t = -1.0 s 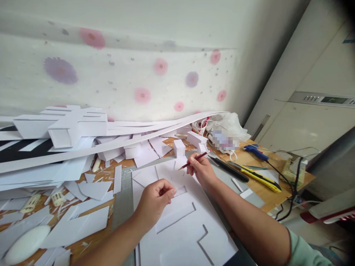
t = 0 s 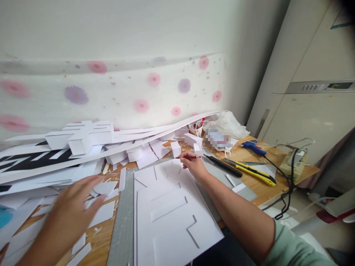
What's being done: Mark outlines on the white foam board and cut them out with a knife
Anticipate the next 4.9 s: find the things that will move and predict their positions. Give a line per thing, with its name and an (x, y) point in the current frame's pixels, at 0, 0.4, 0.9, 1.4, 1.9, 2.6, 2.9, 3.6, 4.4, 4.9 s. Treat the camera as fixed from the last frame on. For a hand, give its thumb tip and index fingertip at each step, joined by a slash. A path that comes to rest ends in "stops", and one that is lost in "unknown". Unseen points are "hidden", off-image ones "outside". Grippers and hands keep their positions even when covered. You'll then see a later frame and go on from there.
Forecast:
red mechanical pencil: (187, 157) (186, 161) (188, 160) (187, 162) (186, 162) (191, 160) (193, 160) (197, 168) (224, 203) (238, 231)
left hand: (113, 191)/(116, 180) (192, 233)/(188, 202) (194, 225)/(193, 201) (194, 225)/(193, 201) (193, 223)/(193, 196) (192, 223)/(193, 195) (192, 223)/(192, 195) (192, 222)/(191, 196) (192, 218)/(193, 196) (192, 219)/(193, 196)
right hand: (180, 158)/(181, 159) (177, 163)/(183, 163) (180, 163)/(185, 164) (179, 165)/(184, 166) (179, 166)/(183, 167) (184, 164)/(187, 164) (186, 164)/(190, 164) (188, 169)/(193, 171) (209, 202)/(216, 208) (218, 222)/(227, 235)

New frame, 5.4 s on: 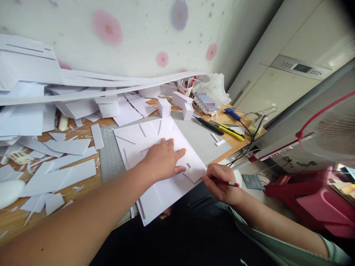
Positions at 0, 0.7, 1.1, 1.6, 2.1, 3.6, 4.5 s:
red mechanical pencil: (221, 182) (215, 185) (217, 181) (205, 176) (204, 176) (199, 163) (211, 175)
right hand: (204, 176)/(212, 184) (198, 180)/(206, 188) (198, 179)/(205, 186) (189, 174)/(195, 180) (189, 174)/(196, 181) (184, 166)/(193, 169) (195, 177)/(201, 183)

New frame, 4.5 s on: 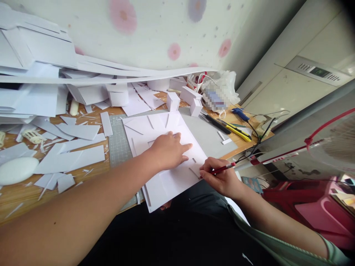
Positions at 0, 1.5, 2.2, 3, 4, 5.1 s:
red mechanical pencil: (218, 171) (199, 151) (200, 150) (201, 151) (205, 148) (205, 149)
right hand: (201, 171)/(207, 177) (188, 157)/(196, 159) (189, 157)/(197, 158) (188, 157)/(196, 158) (196, 153)/(203, 155) (196, 153)/(202, 156)

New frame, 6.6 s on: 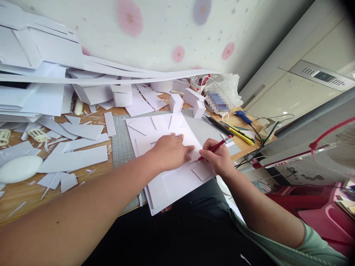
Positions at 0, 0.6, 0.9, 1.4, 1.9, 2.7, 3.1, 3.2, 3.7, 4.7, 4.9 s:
red mechanical pencil: (214, 149) (214, 152) (212, 155) (194, 164) (182, 175) (184, 185) (189, 195) (189, 198) (203, 195) (184, 219) (186, 218)
right hand: (199, 153)/(205, 156) (199, 154)/(205, 158) (198, 155)/(203, 160) (182, 165)/(187, 170) (167, 174)/(172, 180) (168, 183)/(175, 191) (170, 193)/(179, 202) (171, 195)/(180, 204) (179, 196)/(187, 205) (161, 223)/(164, 223) (163, 220)/(167, 222)

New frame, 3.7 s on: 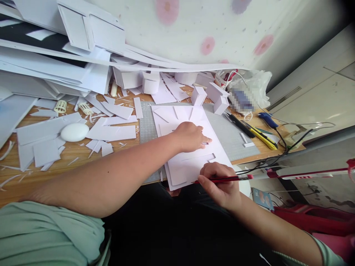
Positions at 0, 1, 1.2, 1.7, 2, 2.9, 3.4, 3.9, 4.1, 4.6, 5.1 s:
red mechanical pencil: (222, 180) (202, 196) (205, 196) (216, 189) (217, 187) (201, 182) (192, 177) (192, 182) (193, 185) (199, 188) (199, 189)
right hand: (198, 177)/(206, 186) (180, 196)/(184, 196) (183, 194)/(187, 195) (194, 185)/(198, 189) (196, 183)/(200, 189) (185, 184)/(190, 188) (178, 173)/(181, 180) (178, 178)/(182, 186) (179, 183)/(185, 190) (182, 187)/(188, 195) (183, 188)/(183, 191)

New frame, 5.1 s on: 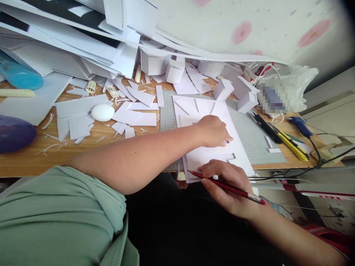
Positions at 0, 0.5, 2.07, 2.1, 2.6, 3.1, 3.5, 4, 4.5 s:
red mechanical pencil: (224, 186) (217, 157) (191, 158) (191, 158) (189, 146) (194, 145) (192, 156) (191, 159) (199, 167)
left hand: (225, 144)/(231, 141) (226, 144)/(229, 143) (191, 149)/(208, 133) (191, 149)/(208, 133) (190, 143)/(207, 134) (194, 144)/(207, 132) (193, 148)/(208, 132) (192, 151)/(209, 132) (195, 152)/(208, 131)
right hand: (205, 181)/(206, 184) (206, 163)/(204, 169) (185, 171)/(188, 174) (185, 171)/(188, 174) (183, 159)/(187, 161) (185, 151)/(186, 153) (185, 166)/(189, 171) (185, 171)/(188, 177) (189, 177)/(190, 182)

